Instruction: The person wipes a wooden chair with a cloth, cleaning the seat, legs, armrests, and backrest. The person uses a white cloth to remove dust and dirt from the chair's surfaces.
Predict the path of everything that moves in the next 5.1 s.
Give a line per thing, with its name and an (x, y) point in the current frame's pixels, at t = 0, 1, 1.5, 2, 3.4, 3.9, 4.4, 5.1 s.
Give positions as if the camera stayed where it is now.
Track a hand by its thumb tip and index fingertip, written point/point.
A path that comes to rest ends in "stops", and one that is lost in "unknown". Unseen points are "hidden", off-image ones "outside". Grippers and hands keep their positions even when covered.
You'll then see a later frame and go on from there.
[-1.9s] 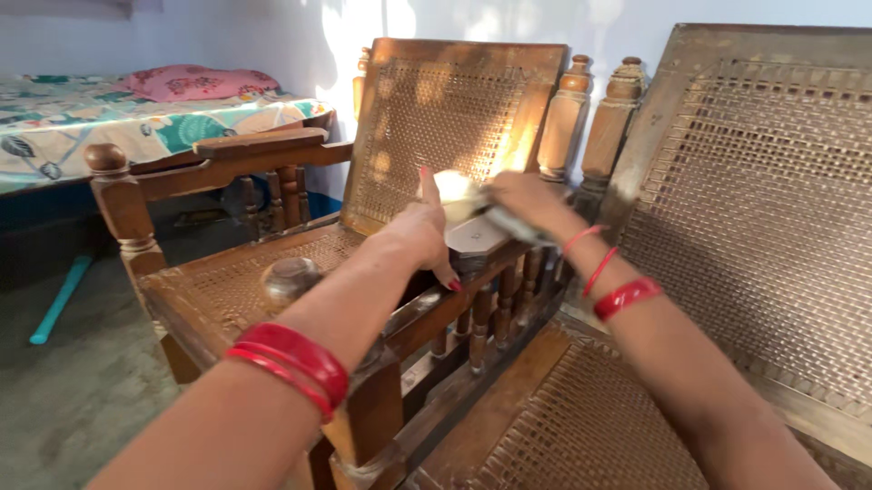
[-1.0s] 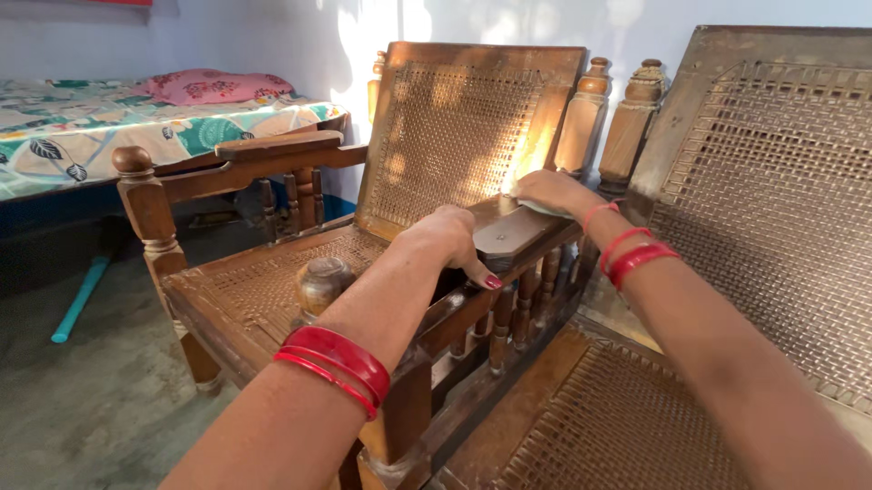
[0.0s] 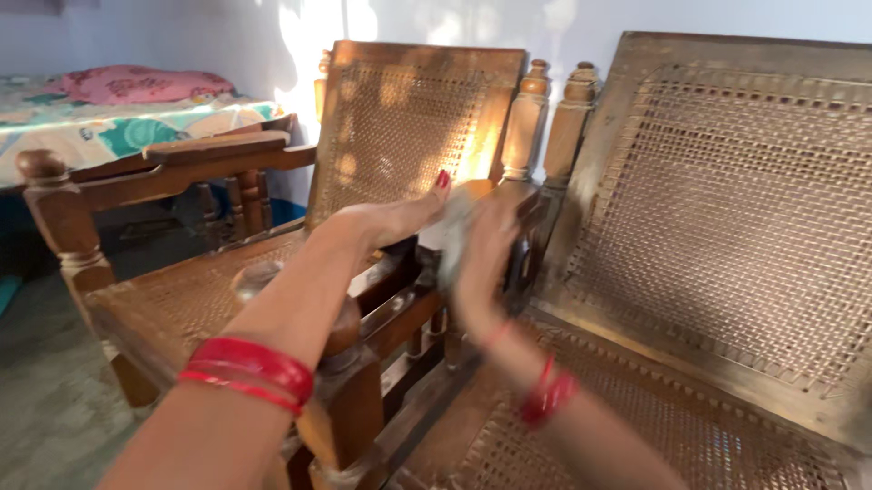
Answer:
white cloth: (456, 234) (517, 246) (464, 282) (392, 334) (402, 327) (390, 306) (408, 283) (412, 292)
left hand: (451, 193)/(437, 205) (466, 192)/(461, 193) (469, 197)/(465, 194) (465, 184)/(446, 205) (376, 246)/(298, 216) (368, 236)/(297, 209) (366, 239)/(306, 209) (364, 235)/(304, 213)
right hand: (476, 219)/(478, 211) (508, 242)/(506, 238) (486, 267)/(486, 260) (393, 373)/(398, 328) (346, 302)/(330, 270) (347, 286)/(324, 261) (325, 283)/(311, 256) (374, 299)/(352, 273)

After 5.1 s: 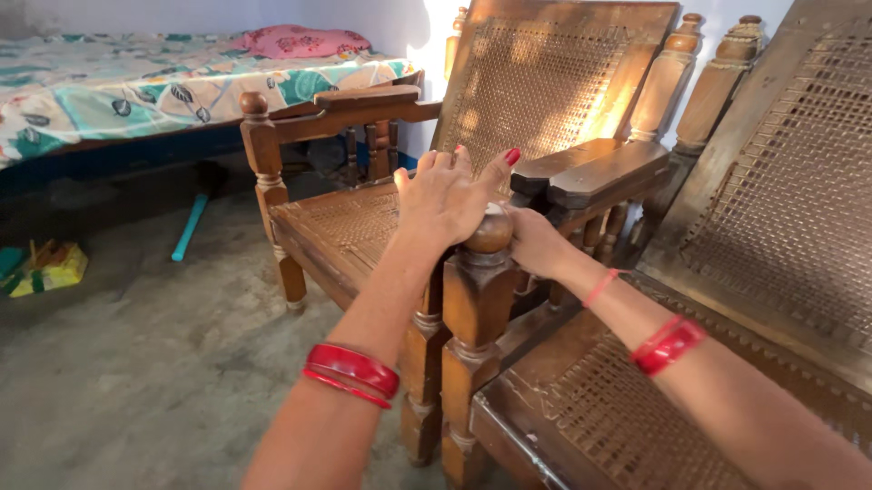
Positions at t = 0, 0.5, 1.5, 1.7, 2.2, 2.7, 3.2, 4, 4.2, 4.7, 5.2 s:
white cloth: (533, 223) (541, 225) (466, 270) (469, 246) (484, 248) (489, 240) (449, 263) (368, 195) (436, 243) (437, 246) (432, 270)
left hand: (512, 162)/(456, 146) (455, 152)/(464, 187) (402, 156)/(451, 186) (401, 156)/(450, 185) (406, 154)/(452, 187) (402, 154)/(447, 188) (396, 159)/(447, 188) (359, 198)/(358, 192) (408, 273)/(421, 231) (441, 244)/(435, 235) (460, 234)/(447, 202)
right hand: (494, 230)/(478, 206) (548, 205)/(540, 187) (442, 222)/(463, 225) (438, 209)/(454, 211) (469, 279)/(454, 234) (475, 266)/(475, 212) (442, 258)/(444, 246) (413, 168)/(400, 180) (472, 153)/(447, 175) (473, 170)/(453, 188) (471, 176)/(452, 192)

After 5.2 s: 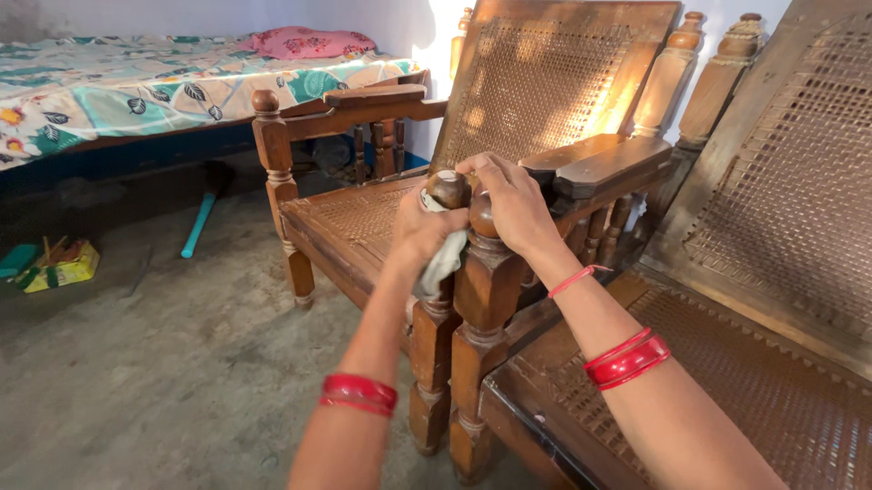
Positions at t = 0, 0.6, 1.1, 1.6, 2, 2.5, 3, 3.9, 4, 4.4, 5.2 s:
white cloth: (444, 252) (445, 256) (443, 260) (447, 260) (462, 271) (486, 248) (493, 286) (464, 323) (475, 328) (453, 318) (427, 355)
left hand: (470, 217)/(456, 188) (457, 221)/(446, 193) (461, 219)/(452, 194) (464, 220)/(458, 200) (470, 249)/(435, 225) (484, 258)/(460, 224) (500, 290)/(475, 261) (506, 330)/(445, 322) (509, 333)/(456, 322) (497, 336)/(455, 299) (446, 342)/(426, 331)
right hand: (481, 160)/(463, 176) (467, 174)/(456, 172) (475, 160)/(481, 127) (475, 159)/(480, 131) (481, 159)/(483, 133) (485, 160)/(476, 141) (485, 164)/(464, 165) (476, 180)/(457, 173) stops

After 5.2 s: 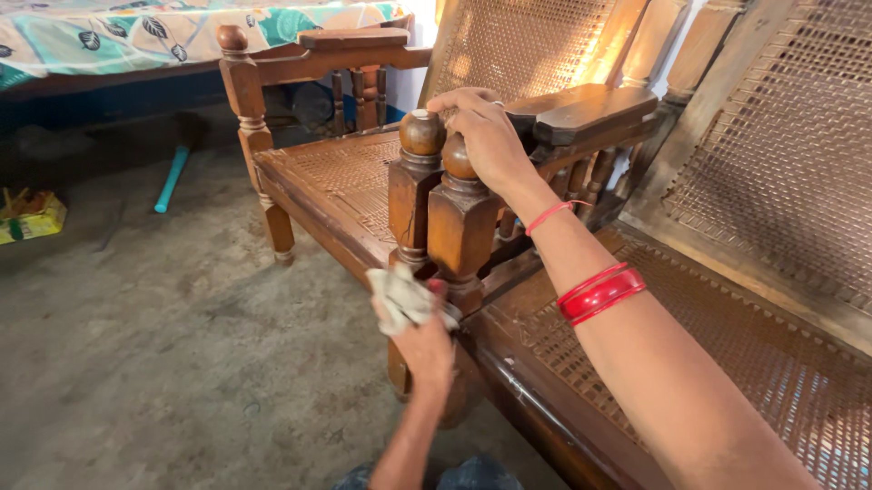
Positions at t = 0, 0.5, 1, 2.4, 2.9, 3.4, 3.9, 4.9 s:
white cloth: (406, 297) (400, 253) (417, 259) (396, 249) (393, 250) (487, 302) (499, 328) (460, 179)
left hand: (425, 284)/(406, 275) (417, 263)/(414, 239) (420, 255)/(402, 226) (420, 261)/(411, 234) (417, 264)/(413, 243) (479, 287)/(417, 245) (485, 324)/(495, 302) (451, 156)/(437, 115)

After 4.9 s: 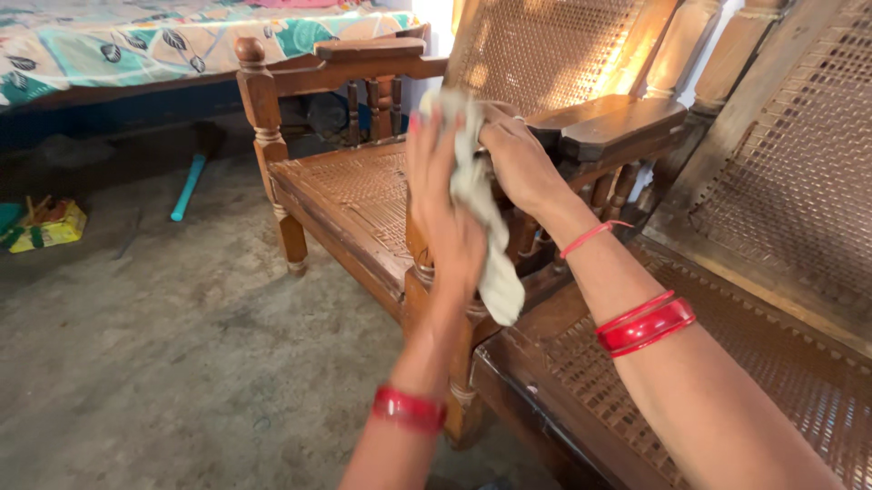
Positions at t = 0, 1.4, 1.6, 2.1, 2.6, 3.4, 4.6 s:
white cloth: (474, 197) (460, 196) (501, 109) (457, 139) (473, 163) (522, 207) outside
left hand: (465, 174)/(450, 132) (431, 154)/(434, 156) (446, 86)/(482, 77) (432, 90)/(450, 111) (433, 105)/(443, 98) (497, 145)/(480, 127) (678, 130)/(673, 88)
right hand: (481, 129)/(456, 120) (518, 93)/(477, 75) (517, 117)/(536, 48) (453, 120)/(444, 91) (476, 131)/(487, 116) (524, 187)/(524, 151) outside

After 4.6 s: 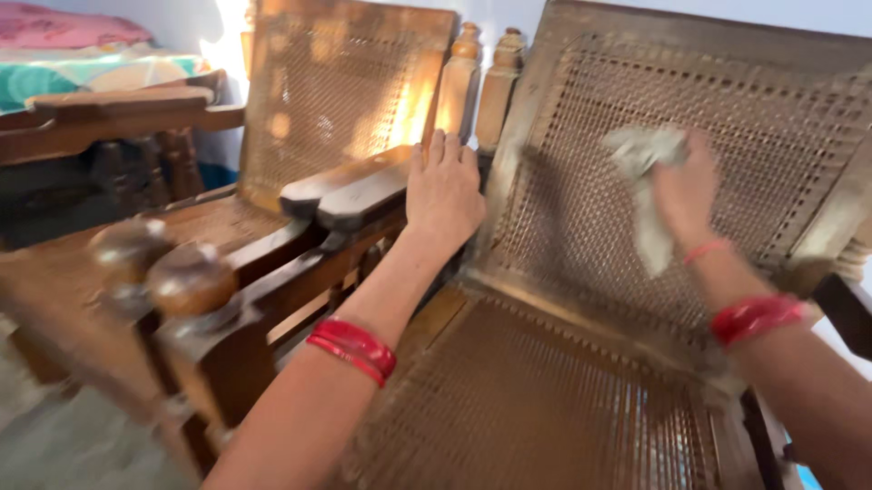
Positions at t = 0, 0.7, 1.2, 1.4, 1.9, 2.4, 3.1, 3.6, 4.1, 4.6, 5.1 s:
white cloth: (643, 170) (528, 280) (513, 134) (487, 267) (526, 155) (797, 36) (839, 6) (742, 161) (602, 102) (844, 209) outside
left hand: (473, 187)/(460, 147) (448, 170)/(447, 143) (449, 172)/(450, 144) (446, 169)/(448, 146) (450, 174)/(451, 149) (451, 172)/(454, 145) (454, 170)/(459, 134) (556, 245)/(554, 154) (555, 242)/(564, 157) (573, 251)/(569, 157) (568, 255)/(573, 167)
right hand: (658, 165)/(664, 139) (538, 255)/(513, 246) (512, 146)/(511, 149) (502, 246)/(490, 233) (552, 164)/(529, 143) (765, 68)/(794, 10) (789, 53)/outside (746, 191)/(759, 159) (595, 102)/(579, 72) (793, 222)/(870, 205) outside

